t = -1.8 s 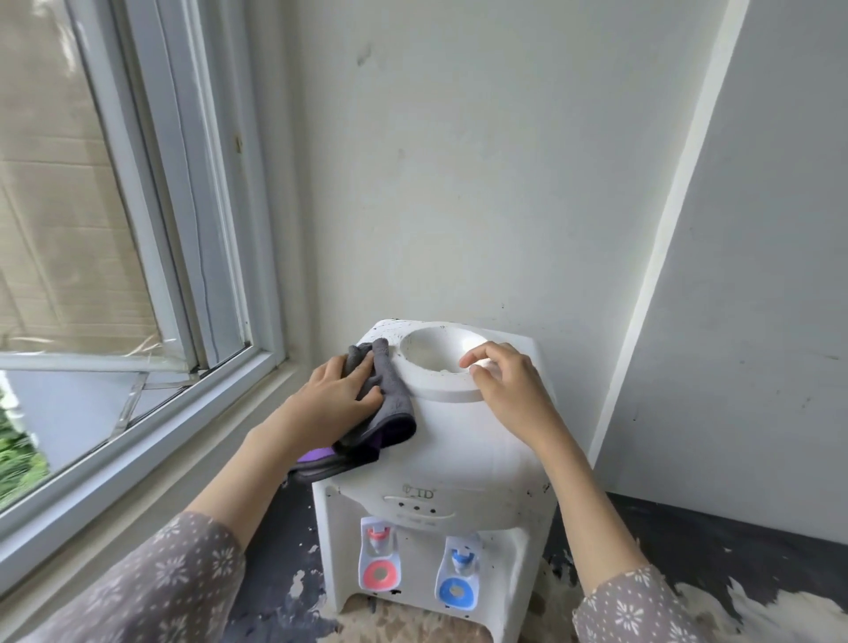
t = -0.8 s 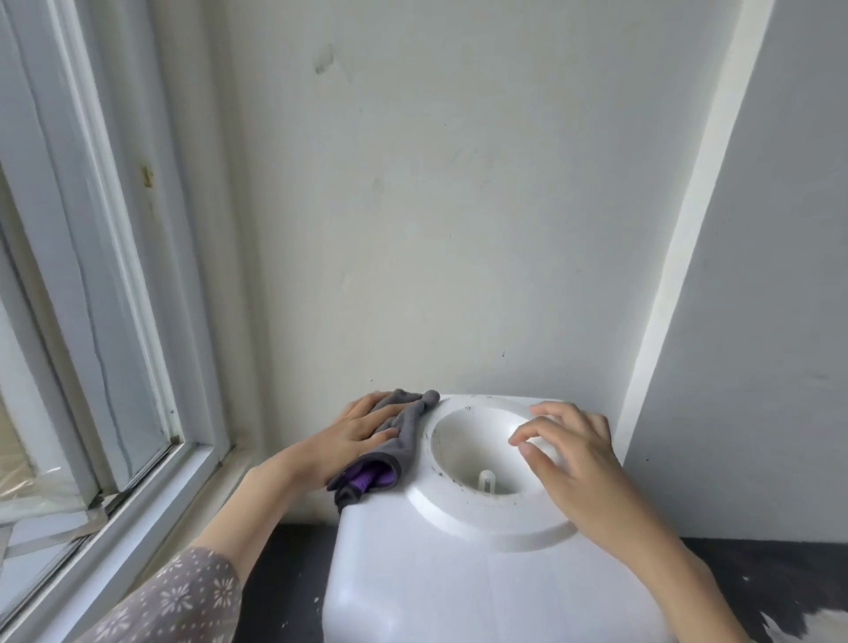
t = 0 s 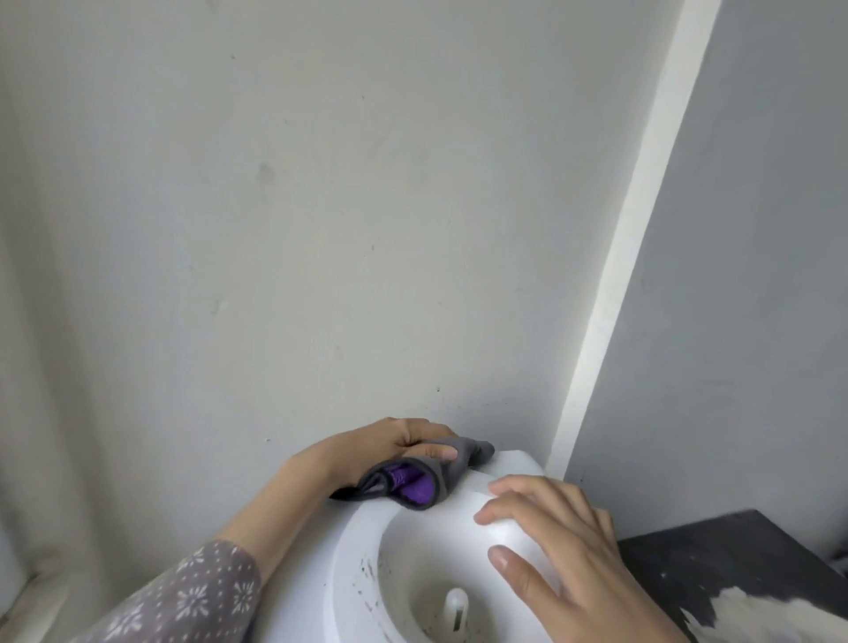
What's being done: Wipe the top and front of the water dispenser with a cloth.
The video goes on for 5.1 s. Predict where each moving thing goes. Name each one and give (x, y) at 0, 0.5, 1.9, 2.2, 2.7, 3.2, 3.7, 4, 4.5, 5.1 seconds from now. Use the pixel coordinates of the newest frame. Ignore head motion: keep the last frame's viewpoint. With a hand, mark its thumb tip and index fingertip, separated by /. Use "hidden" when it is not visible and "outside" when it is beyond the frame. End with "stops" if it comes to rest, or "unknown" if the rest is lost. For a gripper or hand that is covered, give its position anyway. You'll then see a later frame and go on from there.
gray and purple cloth: (417, 475) (362, 415) outside outside outside outside outside outside outside (463, 537)
left hand: (459, 454)/(473, 460) (398, 363)/(393, 368) outside/(310, 616) outside outside unknown
right hand: (488, 537)/(472, 521) (486, 550)/(479, 527) (501, 526)/(488, 541) (501, 521)/(488, 535) outside outside outside/(617, 596) outside outside (395, 509)/(375, 475)

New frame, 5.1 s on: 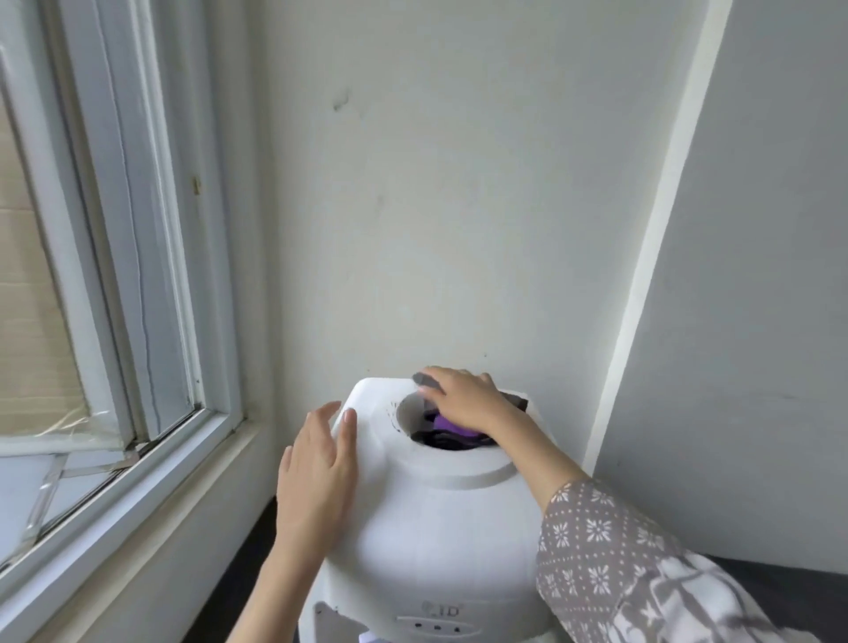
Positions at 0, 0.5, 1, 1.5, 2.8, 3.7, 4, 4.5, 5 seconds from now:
gray and purple cloth: (460, 422) (427, 440) (527, 449) (457, 502) (524, 463) (523, 556) (390, 548) (516, 631) (555, 500)
left hand: (347, 412)/(342, 403) (350, 406)/(345, 403) (349, 410)/(346, 406) (349, 412)/(348, 411) (353, 417)/(355, 413) (306, 405)/(337, 410) (261, 419)/(310, 418) (314, 517)/(321, 476) (329, 525)/(315, 473)
right hand: (417, 388)/(414, 376) (414, 442)/(375, 445) (467, 383)/(482, 398) (376, 469)/(419, 444) (432, 418)/(468, 437) (435, 536)/(442, 501) (309, 556)/(301, 532) (498, 530)/(484, 503) (521, 431)/(512, 425)

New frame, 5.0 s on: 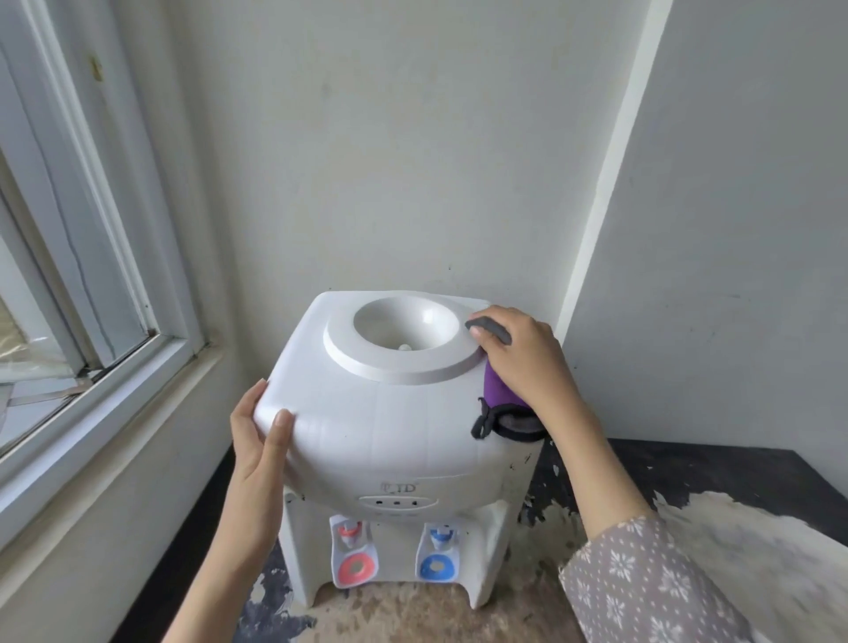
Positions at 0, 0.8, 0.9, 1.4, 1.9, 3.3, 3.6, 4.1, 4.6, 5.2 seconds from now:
gray and purple cloth: (510, 391) (519, 452) (493, 465) (441, 501) (498, 520) (521, 550) (482, 559) (448, 579) (437, 548) (386, 579)
left hand: (280, 416)/(268, 375) (280, 419)/(270, 377) (281, 421)/(271, 379) (288, 408)/(273, 383) (281, 417)/(270, 380) (282, 518)/(314, 491) (302, 551)/(290, 502) (298, 601)/(281, 521) (271, 587)/(257, 505) (304, 560)/(283, 517)
right hand: (479, 330)/(471, 326) (472, 384)/(463, 375) (434, 410)/(430, 392) (404, 510)/(360, 506) (469, 502)/(509, 461) (507, 523)/(574, 484) (473, 512)/(501, 469) (414, 562)/(383, 545) (408, 515)/(376, 481) (334, 550)/(292, 520)

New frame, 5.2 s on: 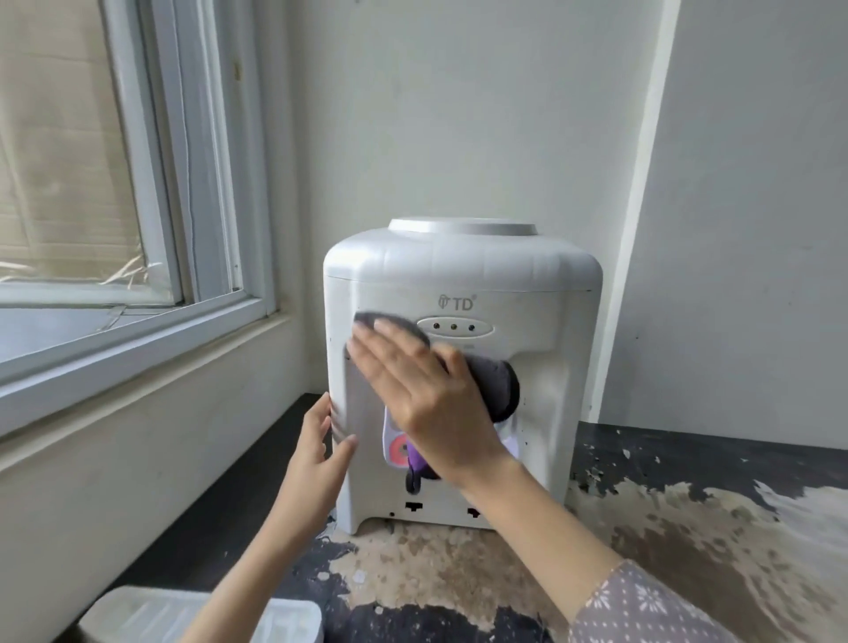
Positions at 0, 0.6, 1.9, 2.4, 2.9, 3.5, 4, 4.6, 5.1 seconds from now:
gray and purple cloth: (444, 391) (395, 415) (386, 519) (462, 510) (466, 376) (389, 413) (548, 415) (602, 465) (560, 530)
left hand: (358, 430)/(341, 388) (277, 428)/(299, 406) (412, 422)/(387, 455) (396, 444)/(398, 455) (372, 395)/(318, 351) (369, 421)/(329, 371) (358, 413)/(344, 406) (377, 437)/(360, 448) (379, 438)/(363, 442)
right hand: (395, 347)/(358, 317) (328, 431)/(318, 379) (446, 488)/(427, 492) (493, 428)/(467, 440) (420, 342)/(471, 286) (346, 357)/(328, 332) (583, 363)/(587, 305) (613, 391)/(629, 332) (579, 558)/(547, 517)

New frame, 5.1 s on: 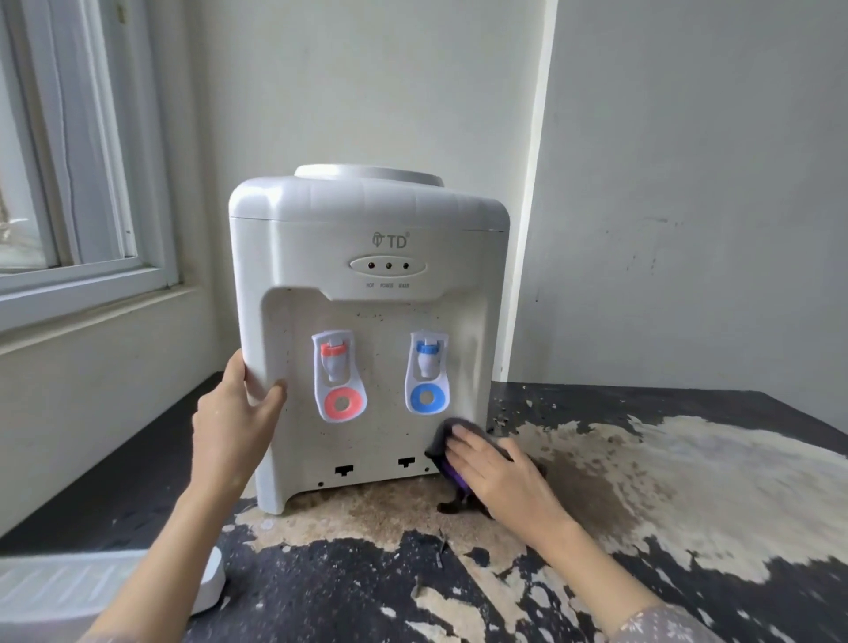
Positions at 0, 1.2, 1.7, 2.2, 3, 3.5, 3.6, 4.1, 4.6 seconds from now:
gray and purple cloth: (464, 464) (476, 466) (448, 497) (473, 475) (437, 458) (483, 471) (476, 470) (431, 491) (397, 467)
left hand: (281, 380)/(264, 384) (281, 384)/(263, 371) (285, 383)/(265, 357) (284, 383)/(265, 358) (283, 384)/(261, 352) (284, 402)/(252, 363) (283, 430)/(254, 388) (278, 458)/(264, 420) (278, 460)/(262, 421)
right hand: (481, 487)/(452, 453) (450, 438)/(449, 386) (389, 497)/(364, 449) (416, 475)/(422, 403) (442, 477)/(406, 436) (493, 491)/(466, 457) (494, 511)/(473, 487) (375, 446)/(407, 409) (308, 464)/(311, 408)

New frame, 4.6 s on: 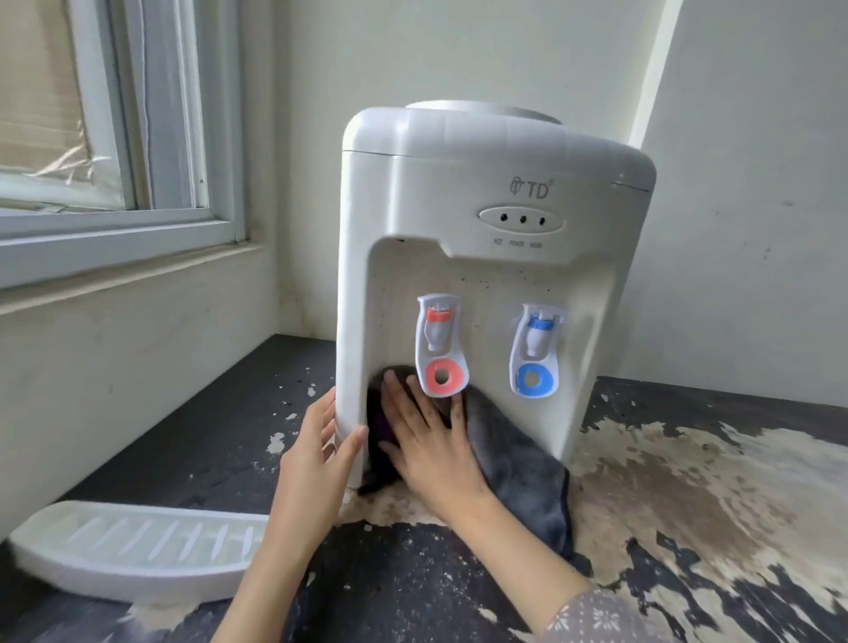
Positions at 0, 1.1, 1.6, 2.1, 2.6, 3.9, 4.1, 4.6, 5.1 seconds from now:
gray and purple cloth: (484, 451) (490, 445) (359, 391) (400, 471) (479, 449) (489, 417) (482, 425) (481, 467) (500, 506)
left hand: (363, 430)/(346, 386) (316, 405)/(342, 383) (231, 407)/(276, 386) (245, 406)/(290, 386) (348, 422)/(368, 391) (375, 428)/(383, 378) (369, 426)/(376, 380) (378, 429)/(386, 385) (366, 395)/(392, 363)
right hand: (387, 437)/(393, 378) (433, 437)/(395, 410) (360, 401)/(334, 357) (374, 467)/(355, 475) (501, 405)/(484, 359) (436, 345)/(406, 331) (475, 341)/(442, 299) (479, 399)/(428, 360) (505, 428)/(475, 430)

